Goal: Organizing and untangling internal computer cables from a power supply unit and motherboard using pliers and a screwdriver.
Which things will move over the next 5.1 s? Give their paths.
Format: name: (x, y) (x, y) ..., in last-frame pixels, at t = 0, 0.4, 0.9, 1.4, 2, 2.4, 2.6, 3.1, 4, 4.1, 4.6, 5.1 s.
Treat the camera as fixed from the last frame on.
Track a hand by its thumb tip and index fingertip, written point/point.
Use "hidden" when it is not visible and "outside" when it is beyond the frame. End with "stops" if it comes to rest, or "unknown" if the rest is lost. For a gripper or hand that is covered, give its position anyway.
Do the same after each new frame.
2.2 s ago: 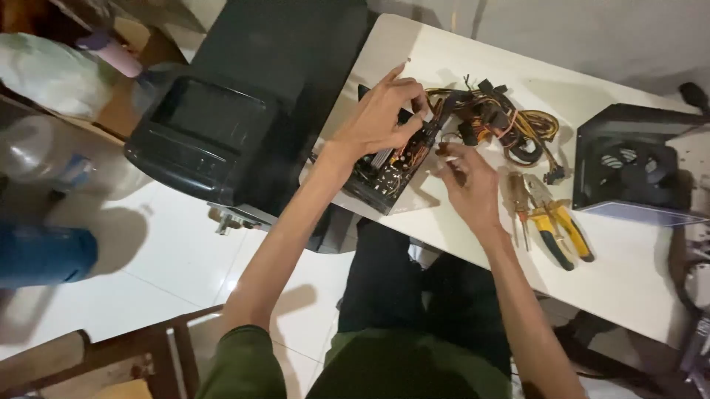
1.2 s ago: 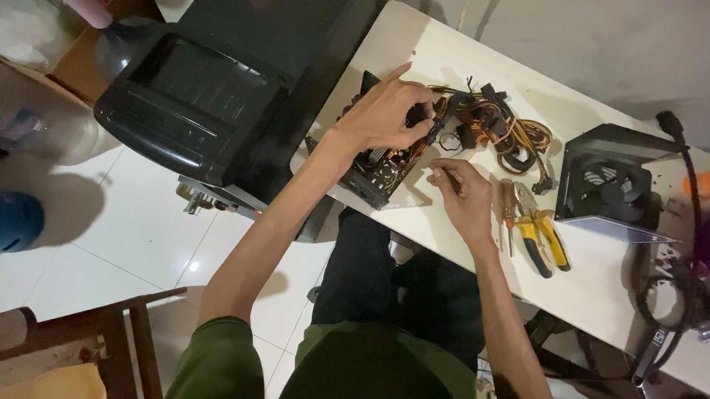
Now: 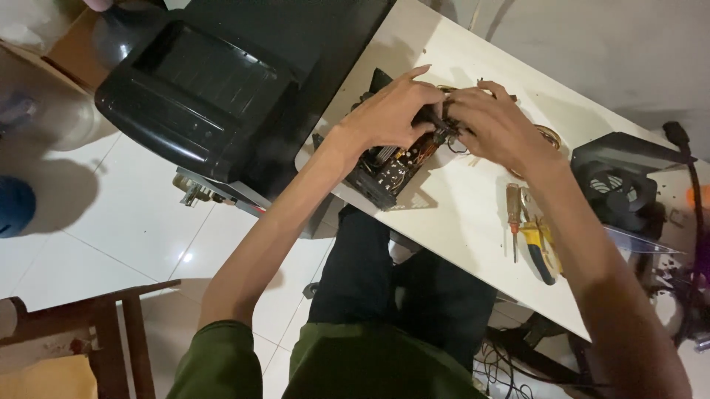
yellow-handled pliers: (535, 231) (535, 231) (535, 231) (535, 231) (532, 225) (546, 231) (518, 203) (489, 195) (494, 176) (500, 176) (501, 173) (502, 165)
bundle of black, yellow and orange cables: (494, 124) (495, 129) (503, 128) (507, 122) (515, 141) (512, 148) (511, 143) (505, 143) (499, 137) (502, 138) (502, 135) (499, 131)
left hand: (427, 126)/(429, 123) (432, 128)/(437, 118) (445, 139)/(441, 118) (444, 143)/(443, 124) (477, 125)/(440, 106) (472, 132)/(436, 117) (468, 134)/(438, 119) (463, 139)/(436, 130) (463, 143)/(438, 126) (463, 144)/(438, 133) (465, 143)/(442, 130) (461, 141)/(444, 132)
right hand: (464, 134)/(451, 118) (451, 142)/(449, 133) (456, 151)/(463, 138) (483, 154)/(484, 117) (529, 245)/(559, 220) (537, 244)/(542, 235) (521, 207)/(505, 221) (490, 195)/(496, 222) (497, 171)/(479, 194) (493, 168)/(480, 199) (488, 169)/(512, 190) (480, 167)/(517, 206)

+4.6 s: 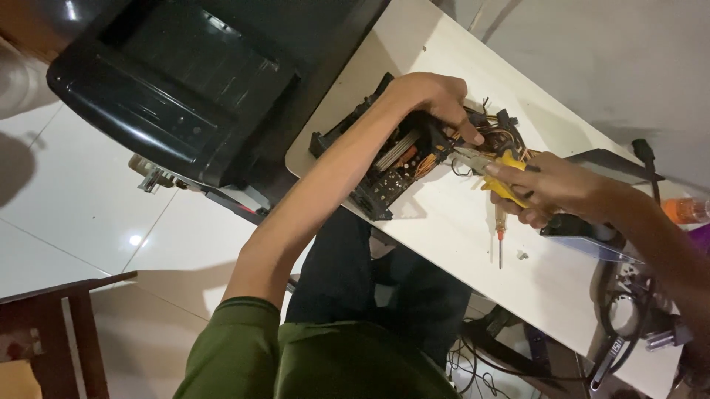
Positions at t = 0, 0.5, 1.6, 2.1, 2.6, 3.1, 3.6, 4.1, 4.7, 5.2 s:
yellow-handled pliers: (499, 175) (502, 169) (501, 168) (462, 212) (464, 204) stops
bundle of black, yellow and orange cables: (501, 137) (497, 133) (500, 131) (511, 153) (524, 146) (524, 186) (518, 184) (506, 183) stops
left hand: (472, 145)/(447, 129) (469, 144)/(449, 132) (467, 144)/(446, 130) (472, 147)/(442, 134) (467, 139)/(441, 129) (451, 139)/(448, 129) (444, 135)/(436, 124) (437, 135)/(428, 129) (440, 142)/(427, 130) (435, 136)/(427, 127)
right hand: (494, 174)/(514, 196) (488, 172)/(522, 213) (488, 167)/(523, 211) (456, 223)/(487, 185) (480, 152)/(473, 116) (469, 151)/(469, 141) (472, 159)/(473, 132) (441, 171)/(445, 140) (446, 173)/(443, 142) (448, 170)/(446, 146)

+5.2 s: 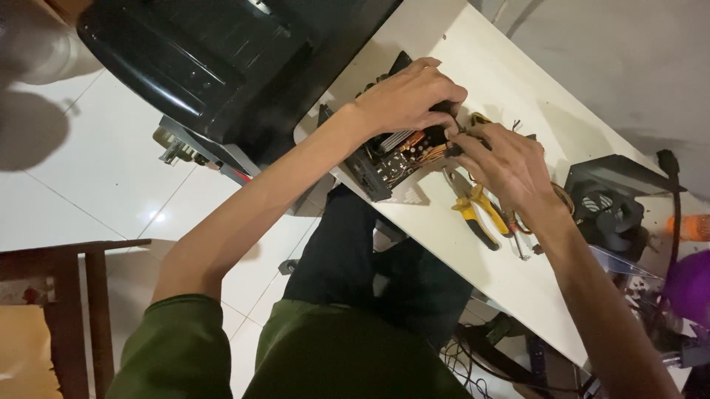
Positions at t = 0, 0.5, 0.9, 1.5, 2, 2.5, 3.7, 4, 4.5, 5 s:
yellow-handled pliers: (474, 204) (474, 204) (474, 204) (474, 204) (474, 204) (474, 204) (474, 204) (474, 204) (475, 199) (502, 187)
bundle of black, yellow and orange cables: (515, 175) (511, 176) (512, 173) (527, 180) (530, 179) (534, 175) (528, 143) stops
open power supply unit: (392, 134) (390, 136) (392, 135) (398, 132) stops
left hand: (447, 124)/(439, 114) (445, 129)/(439, 119) (451, 135)/(438, 122) (443, 127)/(444, 117) (451, 121)/(454, 124) (480, 106)/(462, 115) (482, 111)/(466, 102) (486, 110)/(468, 102) (492, 114)/(469, 105) (491, 112)/(466, 101)
right hand: (456, 159)/(455, 134) (462, 157)/(463, 143) (468, 163)/(476, 140) (476, 152)/(473, 127) (481, 141)/(467, 122) (489, 137)/(487, 114) (487, 141)/(484, 126) (483, 139)/(491, 132) (477, 217)/(515, 175) (513, 197)/(530, 200)

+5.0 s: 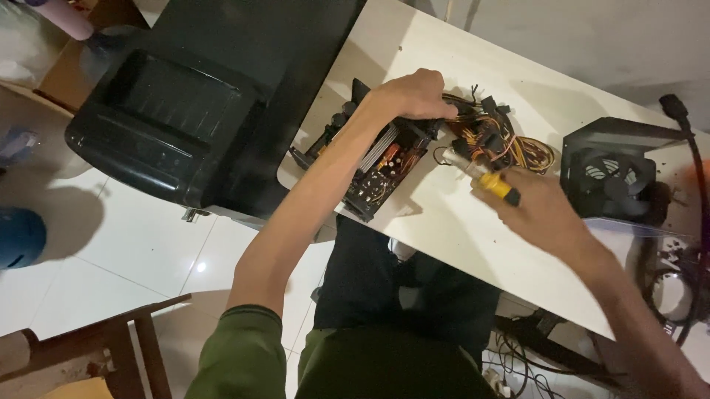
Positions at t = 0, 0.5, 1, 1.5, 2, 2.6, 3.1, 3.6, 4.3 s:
yellow-handled pliers: (488, 181) (486, 164) (478, 157) (475, 154) (475, 155) (470, 156) (470, 156) (481, 176) (484, 177)
bundle of black, yellow and orange cables: (496, 135) (482, 127) (478, 127) (474, 122) (473, 121) (473, 122) (470, 121) (473, 132) (487, 136)
right hand: (482, 195)/(503, 193) (488, 171)/(497, 183) (479, 154)/(512, 176) (451, 147)/(499, 190) (453, 145)/(488, 169) (446, 139)/(492, 185) (452, 136)/(508, 189) (495, 184)/(495, 189) (483, 188)/(503, 192)

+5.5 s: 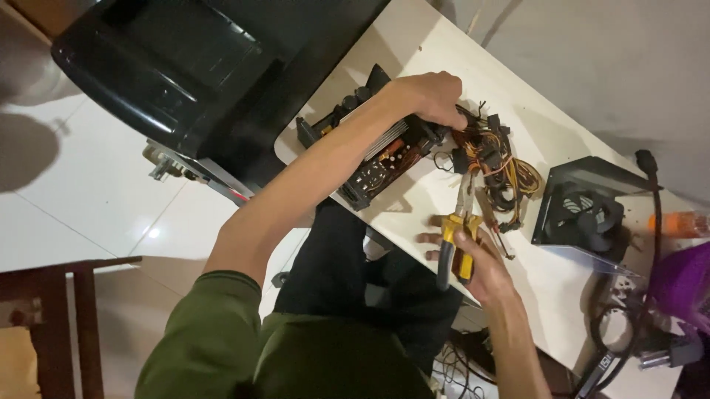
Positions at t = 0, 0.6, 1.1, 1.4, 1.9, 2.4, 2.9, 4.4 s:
yellow-handled pliers: (460, 228) (472, 190) (476, 178) (476, 178) (477, 175) (471, 176) (465, 183) (481, 201)
bundle of black, yellow and orange cables: (494, 158) (490, 149) (488, 141) (488, 142) (487, 140) (486, 139) (489, 144) (492, 149)
right hand: (456, 236)/(442, 217) (478, 187)/(471, 203) (474, 172)/(486, 194) (477, 173)/(463, 194) (477, 173)/(466, 194) (478, 155)/(456, 195) (477, 157)/(457, 200) (480, 197)/(474, 224)

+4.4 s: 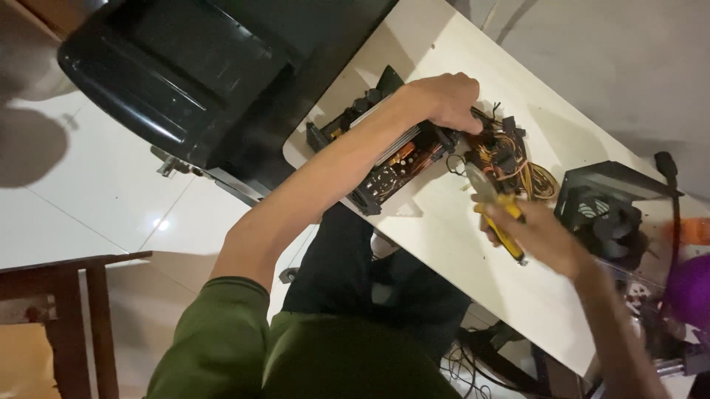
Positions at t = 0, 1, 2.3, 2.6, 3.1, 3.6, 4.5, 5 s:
yellow-handled pliers: (495, 209) (477, 216) stops
bundle of black, yellow and orange cables: (507, 156) (545, 163) (518, 167) (515, 170) (525, 181) (520, 181) (535, 164) (535, 164)
open power supply unit: (384, 143) (399, 150) (393, 148) (393, 146) (393, 145) (392, 144) (388, 142) (392, 138)
left hand: (470, 130)/(450, 120) (452, 140)/(458, 131) (444, 132)/(454, 131) (443, 130)/(451, 130) (443, 128)/(449, 127) (445, 129)/(450, 129) (445, 124)/(462, 124) (453, 122)/(466, 126)
right hand: (494, 206)/(487, 232) (484, 147)/(477, 130) (467, 144)/(450, 127) (471, 144)/(452, 123) (470, 147)/(455, 134) (463, 144)/(451, 131) (447, 151)/(464, 132) (448, 149)/(465, 136)

